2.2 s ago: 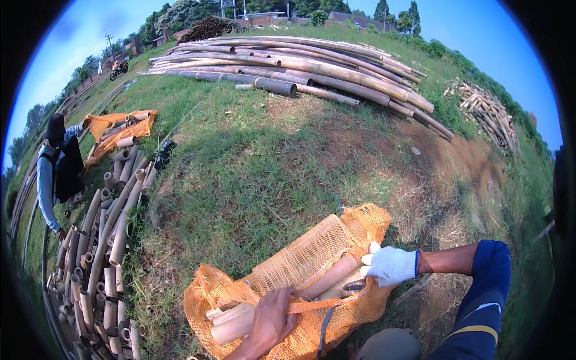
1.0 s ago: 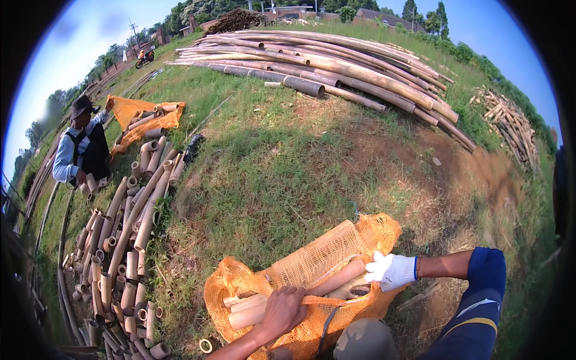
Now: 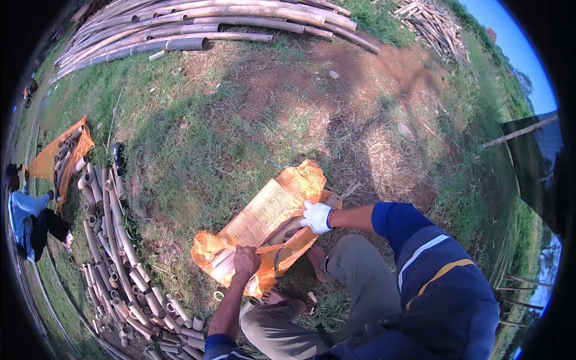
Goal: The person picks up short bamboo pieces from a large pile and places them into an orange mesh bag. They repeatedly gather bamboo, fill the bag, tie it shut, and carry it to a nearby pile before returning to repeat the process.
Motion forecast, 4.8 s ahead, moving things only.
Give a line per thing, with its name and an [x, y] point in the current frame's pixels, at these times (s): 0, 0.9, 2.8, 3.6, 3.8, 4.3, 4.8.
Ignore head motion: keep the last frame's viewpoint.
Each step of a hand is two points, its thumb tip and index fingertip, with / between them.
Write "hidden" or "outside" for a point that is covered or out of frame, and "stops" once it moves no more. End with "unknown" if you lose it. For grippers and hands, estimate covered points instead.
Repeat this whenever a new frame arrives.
orange mesh bag: [265, 227] hidden [525, 110] [521, 110] [521, 105] stops
bunch of short bamboo pieces: [265, 236] hidden [524, 107] [521, 107] [521, 103] stops

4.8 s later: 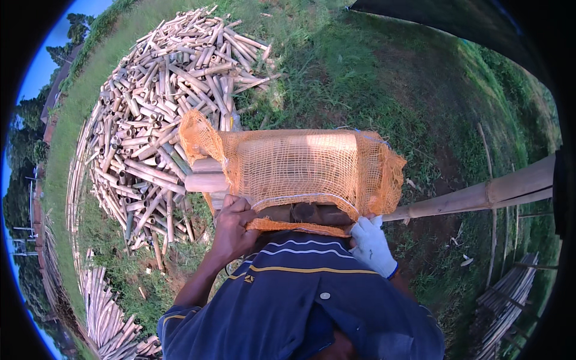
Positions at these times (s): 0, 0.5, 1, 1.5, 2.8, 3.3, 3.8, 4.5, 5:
orange mesh bag: [295, 175] [290, 59] [280, 17] outside outside outside outside outside outside
bunch of short bamboo pieces: [286, 187] [287, 112] [282, 66] [284, 40] [281, 1] outside outside outside outside
left hand: [255, 226]/[256, 219] [257, 82]/[261, 79] [266, 28]/[268, 25] [271, 0]/[271, 1] outside outside outside outside outside
right hand: [352, 242]/[350, 233] [336, 106]/[334, 99] [321, 34]/[318, 31] [313, 6]/[310, 3] outside outside outside outside outside

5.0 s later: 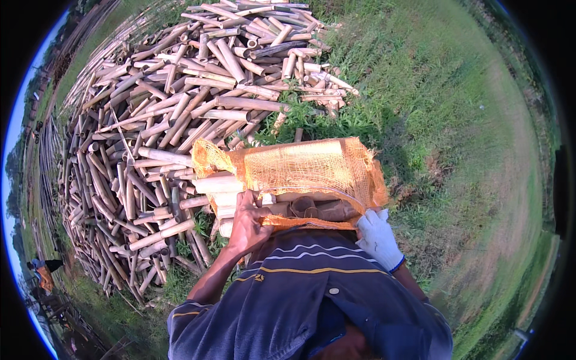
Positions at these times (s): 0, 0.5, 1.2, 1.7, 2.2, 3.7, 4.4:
orange mesh bag: [297, 178] [305, 64] [329, 67] [315, 51] [269, 94] [198, 261] [175, 319]
bunch of short bamboo pieces: [284, 189] [296, 114] [327, 66] [327, 66] [327, 66] hidden hidden
left hand: [268, 225]/[270, 212] [277, 63]/[275, 61] [317, 71]/[320, 73] [316, 57]/[316, 59] [238, 192]/[233, 191] [322, 314]/[322, 314] [283, 354]/[284, 352]
right hand: [361, 233]/[359, 225] [360, 61]/[356, 53] [356, 82]/[358, 82] [324, 28]/[317, 32] [239, 59]/[239, 62] [161, 290]/[166, 287] [157, 330]/[158, 324]

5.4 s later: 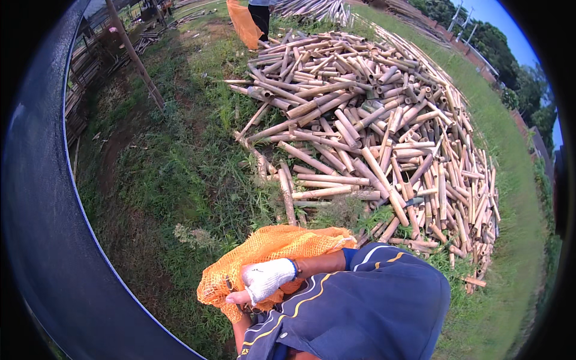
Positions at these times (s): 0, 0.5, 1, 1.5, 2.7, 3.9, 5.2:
orange mesh bag: [265, 256] [187, 212] [173, 155] [173, 98] [171, 60] [163, 33] [167, 9]
left hand: [235, 277]/[231, 269] [159, 221]/[160, 216] [139, 137]/[142, 135] [138, 109]/[141, 108] [152, 55]/[154, 54] [150, 31]/[153, 29] [170, 7]/[163, 8]
right hand: [226, 299]/[262, 296] [221, 191]/[217, 200] [249, 110]/[231, 116] [261, 52]/[256, 55] [197, 58]/[198, 59] [189, 27]/[189, 28] [171, 3]/[172, 5]

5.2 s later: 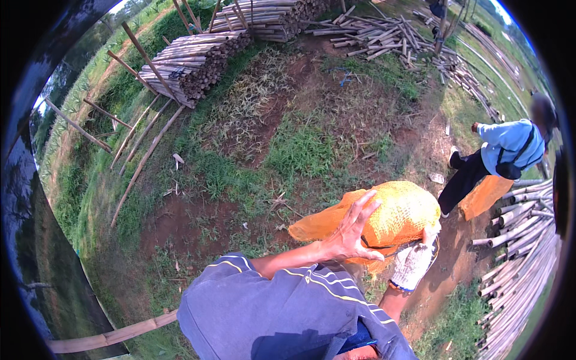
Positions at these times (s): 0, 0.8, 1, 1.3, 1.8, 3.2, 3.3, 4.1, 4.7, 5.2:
orange mesh bag: [383, 218] [429, 114] [437, 101] [436, 81] [421, 55] [385, 24] [385, 24] [397, 11] [409, 22] [409, 40]
left hand: [381, 261]/[381, 201] [423, 100]/[409, 84] [440, 80]/[419, 67] [439, 58]/[421, 46] [414, 25]/[402, 18] [375, 7]/[375, 1] [375, 7]/[375, 2] [388, 8]/[390, 5] [403, 19]/[405, 19] [399, 30]/[401, 33]
right hand: [426, 227]/[427, 213] [448, 136]/[448, 138] [452, 134]/[453, 139] [448, 119]/[446, 122] [456, 103]/[455, 105] [408, 40]/[408, 41] [409, 39]/[408, 40] [434, 29]/[437, 32] [426, 30]/[430, 35] [416, 36]/[419, 38]

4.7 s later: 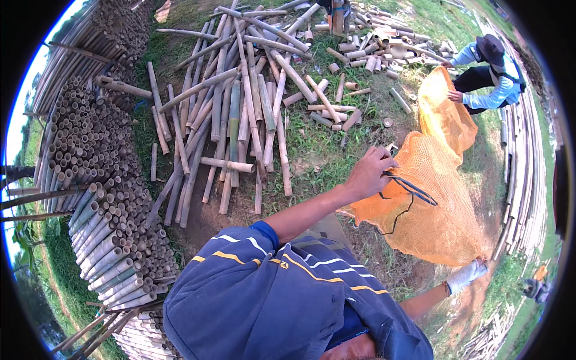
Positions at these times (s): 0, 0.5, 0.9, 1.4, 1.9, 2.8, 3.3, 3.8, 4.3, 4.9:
orange mesh bag: [425, 202] [415, 256] [414, 266] [371, 210] [353, 197] [338, 193] [349, 189] [366, 190] [362, 184] [362, 184]
slender pale bamboo piece: [322, 99] [322, 99] [322, 99] [322, 99] [322, 99] [322, 99] [322, 99] [322, 99] [322, 99] [355, 108]
left hand: [387, 178]/[393, 167] [395, 234]/[396, 230] [389, 233]/[383, 227] [351, 154]/[344, 157] [333, 140]/[328, 143] [319, 134]/[320, 134] [353, 146]/[356, 140] [375, 130]/[379, 127] [329, 100]/[328, 91] [348, 116]/[348, 108]
right hand: [483, 258]/[486, 256] [462, 313]/[466, 315] [483, 258]/[486, 261] [403, 148]/[406, 148] [366, 219]/[367, 226] [292, 229]/[292, 228] [383, 217]/[386, 228] [408, 237]/[413, 238] [365, 151]/[372, 149] [351, 125]/[360, 124]

